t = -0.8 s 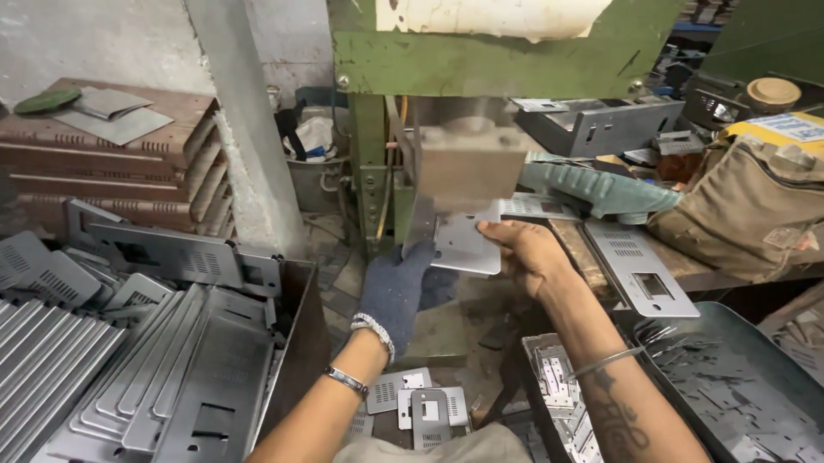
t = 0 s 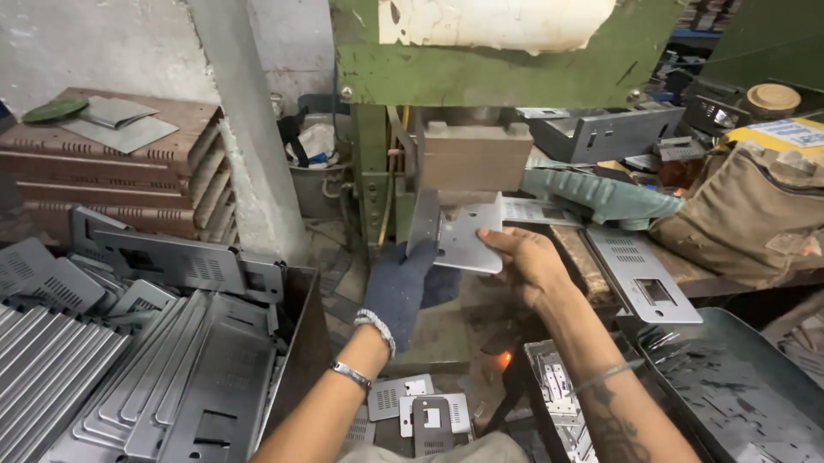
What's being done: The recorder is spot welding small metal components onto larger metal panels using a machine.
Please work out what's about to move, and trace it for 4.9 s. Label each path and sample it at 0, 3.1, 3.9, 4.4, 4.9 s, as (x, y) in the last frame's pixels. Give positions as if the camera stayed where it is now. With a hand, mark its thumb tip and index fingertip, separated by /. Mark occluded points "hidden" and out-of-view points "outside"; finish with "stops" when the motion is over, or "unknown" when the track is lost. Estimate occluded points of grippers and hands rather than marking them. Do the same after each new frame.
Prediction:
vented metal panel with welded flap: (460, 231) (222, 386) stops
vented metal panel with square cutout: hidden (292, 278) (320, 321) (340, 321) (341, 334)
small metal hinge: hidden hidden hidden (612, 400) (418, 337)
left hand: (430, 246)/(439, 251) (261, 292)/(284, 275) (318, 353)/(336, 337) (338, 358)/(349, 334) (342, 373)/(356, 345)

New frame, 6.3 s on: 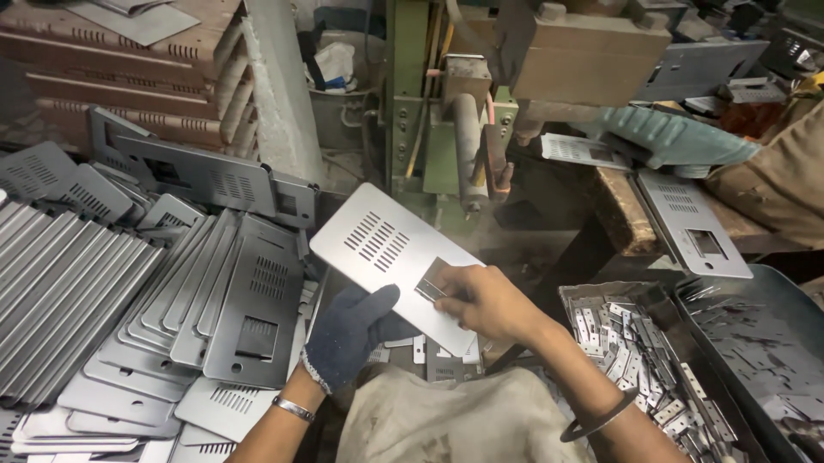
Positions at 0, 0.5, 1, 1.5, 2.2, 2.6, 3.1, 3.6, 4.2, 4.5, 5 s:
vented metal panel with square cutout: (399, 264) (396, 257) (402, 258) (402, 255) (447, 224) (467, 147) (464, 142) (464, 147) (479, 147) (481, 153) (463, 136)
small metal hinge: (430, 289) (430, 286) (436, 288) (437, 288) (493, 254) (512, 164) (507, 154) hidden hidden hidden (505, 153)
left hand: (389, 290)/(411, 282) (379, 288)/(397, 271) (384, 293)/(403, 273) (385, 291)/(402, 277) (443, 275)/(447, 253) (462, 164)/(467, 164) (467, 152)/(464, 151) (434, 156)/(433, 149) (424, 151)/(419, 144) (429, 153)/(424, 143) (406, 139)/(408, 129)
right hand: (438, 306)/(437, 290) (471, 310)/(463, 304) (465, 315)/(461, 310) (469, 314)/(460, 310) (539, 274)/(529, 276) (554, 178)/(552, 181) (548, 161)/(544, 163) (554, 168)/(546, 173) (566, 173)/(560, 175) (569, 174)/(559, 177) (549, 172)/(546, 174)

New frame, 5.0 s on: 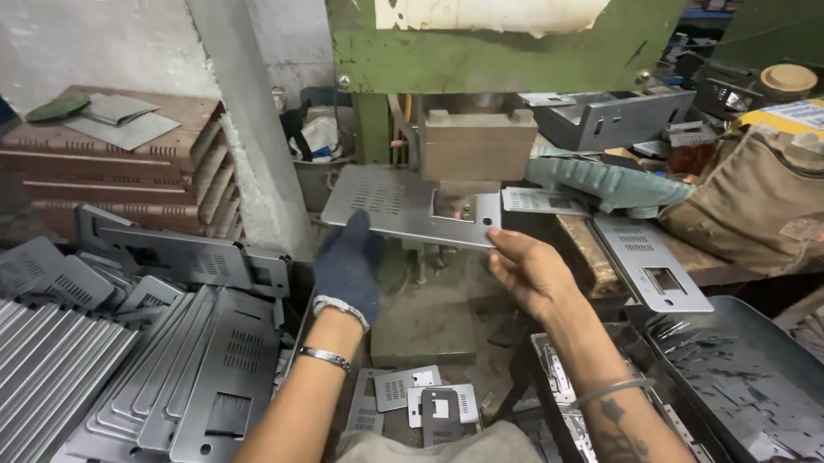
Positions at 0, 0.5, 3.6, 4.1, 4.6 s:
vented metal panel with square cutout: (412, 207) (394, 214) hidden hidden (453, 362)
small metal hinge: (452, 219) hidden hidden hidden (419, 384)
small square metal flap: hidden hidden hidden (772, 386) (689, 342)
left hand: (358, 217)/(362, 206) (340, 222)/(343, 219) unknown
right hand: (496, 232)/(494, 233) (477, 224)/(472, 229) (717, 378)/(731, 386) (809, 402)/(807, 407) (738, 355)/(734, 345)

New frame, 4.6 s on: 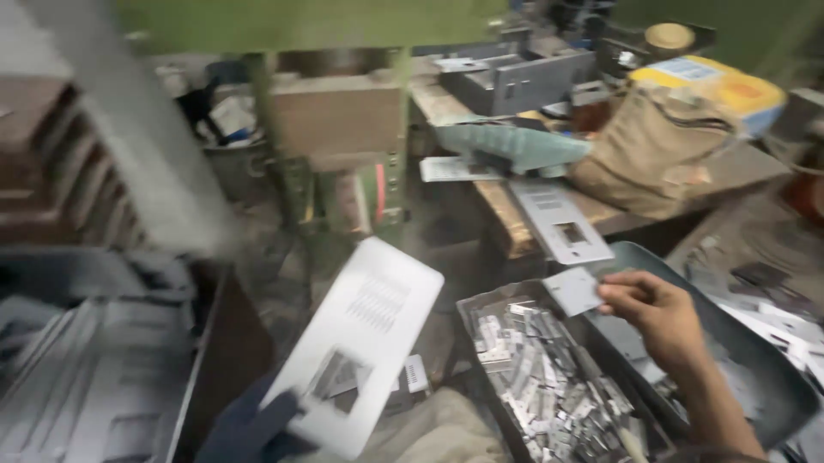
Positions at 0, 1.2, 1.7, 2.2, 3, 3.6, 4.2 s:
vented metal panel with square cutout: (357, 345) (348, 314) (357, 318) (356, 319) (357, 317) (357, 318) (388, 312)
small metal hinge: (322, 373) (318, 335) (326, 341) (325, 340) (328, 339) (329, 337) (359, 330)
small square metal flap: (573, 291) (342, 349) (349, 355) (347, 354) (351, 351) (352, 349) (381, 345)
left hand: (300, 382)/(313, 362) (302, 362)/(315, 336) (303, 369)/(316, 345) (303, 369)/(315, 349) (309, 366)/(319, 347) (309, 365)/(319, 348) (336, 355)/(346, 335)
right hand: (610, 295)/(608, 288) (385, 330)/(425, 292) (382, 334)/(391, 322) (381, 333)/(389, 322) (382, 331)/(391, 320) (382, 330)/(390, 320) (417, 325)/(423, 314)

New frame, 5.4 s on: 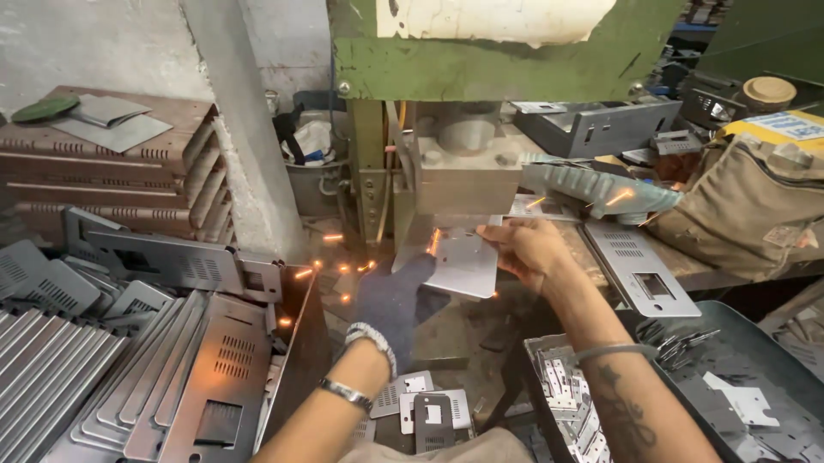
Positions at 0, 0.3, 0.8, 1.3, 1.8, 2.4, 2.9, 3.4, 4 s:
vented metal panel with square cutout: (457, 251) (457, 252) (459, 241) (458, 247) (458, 228) (457, 226) (457, 227) (456, 226) (457, 235)
small square metal flap: (461, 244) (459, 247) (465, 239) (462, 242) (465, 227) (464, 225) (464, 226) (465, 225) (464, 232)
left hand: (424, 258)/(426, 255) (408, 263)/(414, 256) (416, 251)/(422, 246) (416, 251)/(423, 245) (418, 241)/(422, 235) stops
right hand: (484, 229)/(484, 229) (481, 233)/(480, 235) (488, 226)/(495, 229) (485, 229)/(481, 232) (485, 216)/(492, 220) (483, 213)/(493, 223) (483, 211)/(490, 222) (482, 212)/(487, 218) (488, 219)/(489, 222)

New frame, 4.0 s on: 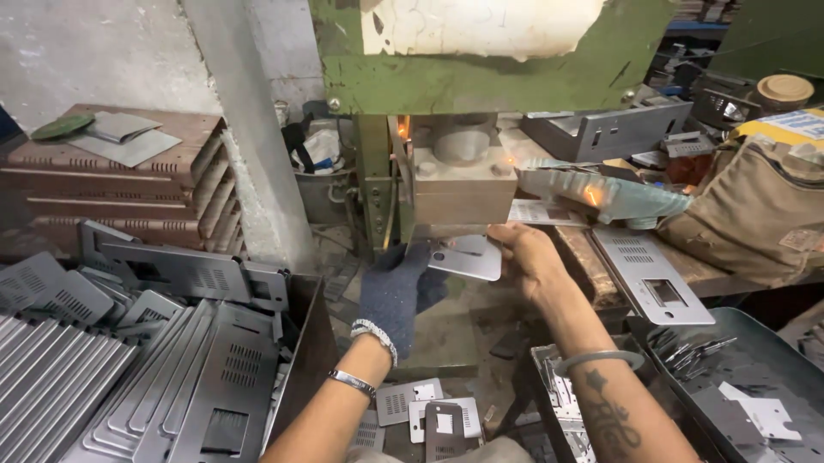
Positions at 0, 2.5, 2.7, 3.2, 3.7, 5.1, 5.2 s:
vented metal panel with square cutout: (460, 247) (245, 396) (226, 400) (219, 424) stops
vented metal panel with square cutout: hidden outside outside (110, 369) (267, 363) (314, 376) (311, 374)
small metal hinge: hidden hidden hidden hidden hidden (468, 350) (418, 351)
left hand: (422, 249)/(425, 247) (225, 408)/(214, 387) (199, 416)/(180, 386) (136, 390)/(153, 361) (288, 372)/(305, 332) (345, 394)/(359, 362) (345, 394)/(359, 367)

